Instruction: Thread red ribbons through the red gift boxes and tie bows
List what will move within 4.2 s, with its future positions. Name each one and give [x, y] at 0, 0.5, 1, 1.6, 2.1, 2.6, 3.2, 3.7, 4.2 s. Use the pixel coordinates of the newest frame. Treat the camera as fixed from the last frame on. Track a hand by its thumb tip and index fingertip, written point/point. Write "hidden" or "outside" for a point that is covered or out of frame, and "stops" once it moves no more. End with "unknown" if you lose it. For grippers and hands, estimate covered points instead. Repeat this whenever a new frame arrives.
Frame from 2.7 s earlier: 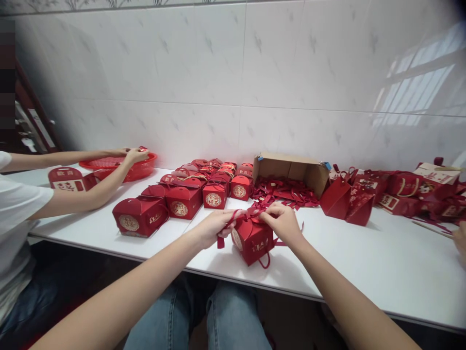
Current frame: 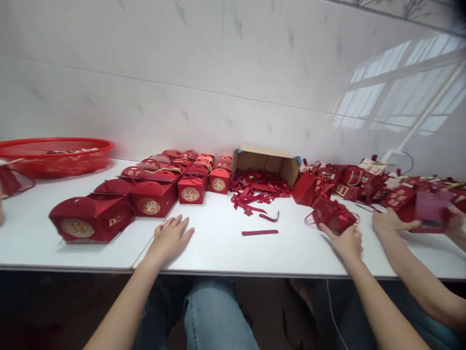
red gift box with gold emblem: [92, 218] [92, 218] [92, 218] [135, 224] [210, 222] [220, 211] stops
red satin ribbon: hidden hidden hidden hidden hidden [246, 203] [259, 196] [292, 178] [257, 198]
left hand: [190, 229]/[188, 219] [189, 229]/[189, 220] [165, 217]/[137, 200] [140, 218]/[116, 209] [212, 223]/[204, 205] [222, 217]/[205, 190] [221, 218]/[204, 190] stops

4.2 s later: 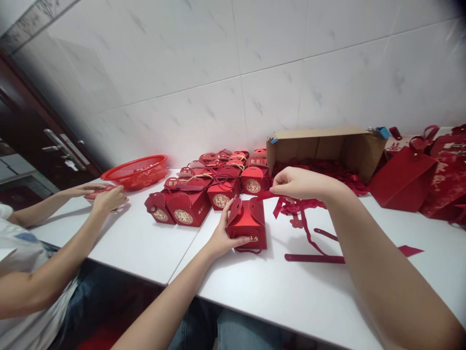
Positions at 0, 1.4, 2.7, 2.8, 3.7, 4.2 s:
red gift box with gold emblem: [247, 226] [248, 227] [249, 227] [250, 229] [254, 240] [254, 241]
red satin ribbon: [300, 212] [297, 222] [327, 183] [282, 221] [247, 229] [244, 230]
left hand: [250, 239]/[233, 199] [245, 205]/[247, 207] [232, 211]/[229, 206] [230, 214]/[226, 206] [228, 226]/[225, 214] [230, 226]/[225, 212]
right hand: [277, 193]/[289, 193] [268, 206]/[281, 202] [339, 117]/[321, 149] [266, 189]/[278, 195] [242, 212]/[252, 218] [235, 215]/[248, 224]

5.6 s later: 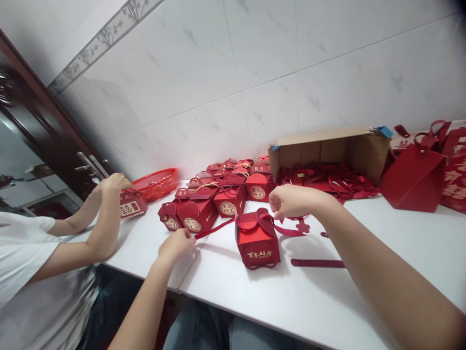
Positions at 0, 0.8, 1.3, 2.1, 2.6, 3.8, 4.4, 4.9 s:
red gift box with gold emblem: [258, 241] [255, 246] [253, 249] stops
red satin ribbon: [251, 218] [253, 225] [248, 224] [251, 226] [249, 224] [233, 220] [238, 219] [234, 197]
left hand: [193, 241]/[192, 242] [232, 231]/[230, 237] [223, 217]/[216, 235] [230, 233]/[224, 244] unknown
right hand: [280, 218]/[275, 215] [276, 236]/[282, 232] [282, 210]/[299, 225] [276, 229]/[288, 235] [275, 247]/[273, 258] [239, 143]/[242, 147] [235, 150]/[238, 150] [224, 168]/[226, 178]

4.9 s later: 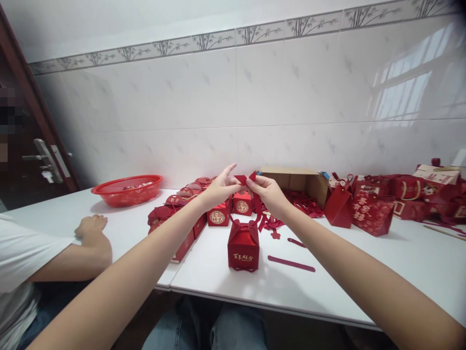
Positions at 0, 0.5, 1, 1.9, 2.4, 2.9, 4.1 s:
red satin ribbon: [244, 199] [243, 194] [245, 229] [245, 228] [246, 231] [246, 233] [255, 223]
left hand: [243, 185]/[237, 164] [236, 180]/[239, 173] [193, 224]/[199, 222] [240, 230]/[231, 224] [240, 230]/[233, 238] [237, 229]/[220, 231] [248, 223]/[249, 226]
right hand: [246, 180]/[243, 186] [250, 188]/[243, 190] [302, 231]/[302, 238] [249, 234]/[249, 228] [255, 227]/[266, 239] [260, 228]/[272, 234] [262, 223]/[263, 226]

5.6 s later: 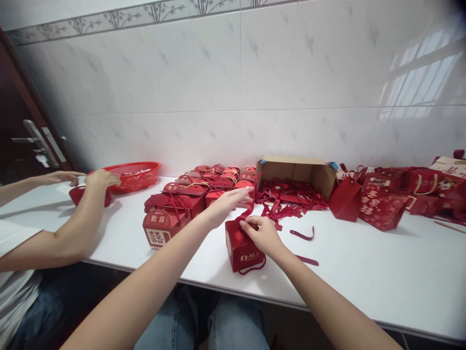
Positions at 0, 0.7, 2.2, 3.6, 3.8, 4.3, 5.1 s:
red gift box with gold emblem: [245, 246] [245, 248] [240, 253] [239, 258] stops
red satin ribbon: [245, 216] [243, 221] [245, 229] [236, 237] [237, 237] [236, 237] [245, 232]
left hand: [249, 191]/[254, 195] [241, 225]/[237, 219] [240, 225]/[242, 227] [241, 224]/[238, 234] [241, 225]/[241, 235] [236, 224]/[239, 228] [247, 232]/[230, 233]
right hand: [241, 222]/[242, 233] [245, 222]/[250, 219] [247, 225]/[242, 230] [251, 236]/[234, 240] [252, 237]/[233, 241] [251, 235]/[235, 237] [251, 222]/[256, 220]

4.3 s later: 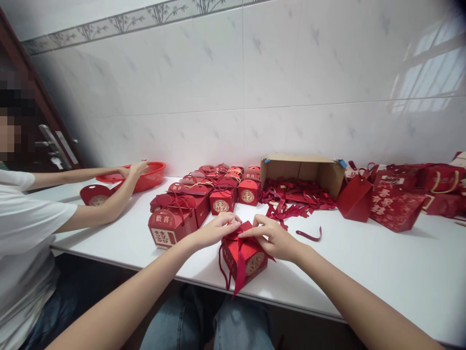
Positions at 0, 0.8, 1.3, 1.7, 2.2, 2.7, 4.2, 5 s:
red satin ribbon: [240, 237] [249, 232] [250, 232] [249, 233] [251, 233] [251, 234] [249, 238] hidden
left hand: [240, 224]/[243, 228] [251, 232]/[234, 233] [251, 234]/[238, 232] [254, 236]/[242, 234] [253, 236]/[236, 232] [252, 233]/[238, 236] [224, 228]/[225, 221] [226, 242]/[225, 229]
right hand: [255, 236]/[239, 237] [255, 222]/[260, 219] [255, 221]/[255, 226] [249, 219]/[251, 224] [253, 216]/[256, 222] [259, 212]/[258, 227] [269, 250]/[266, 223] unknown

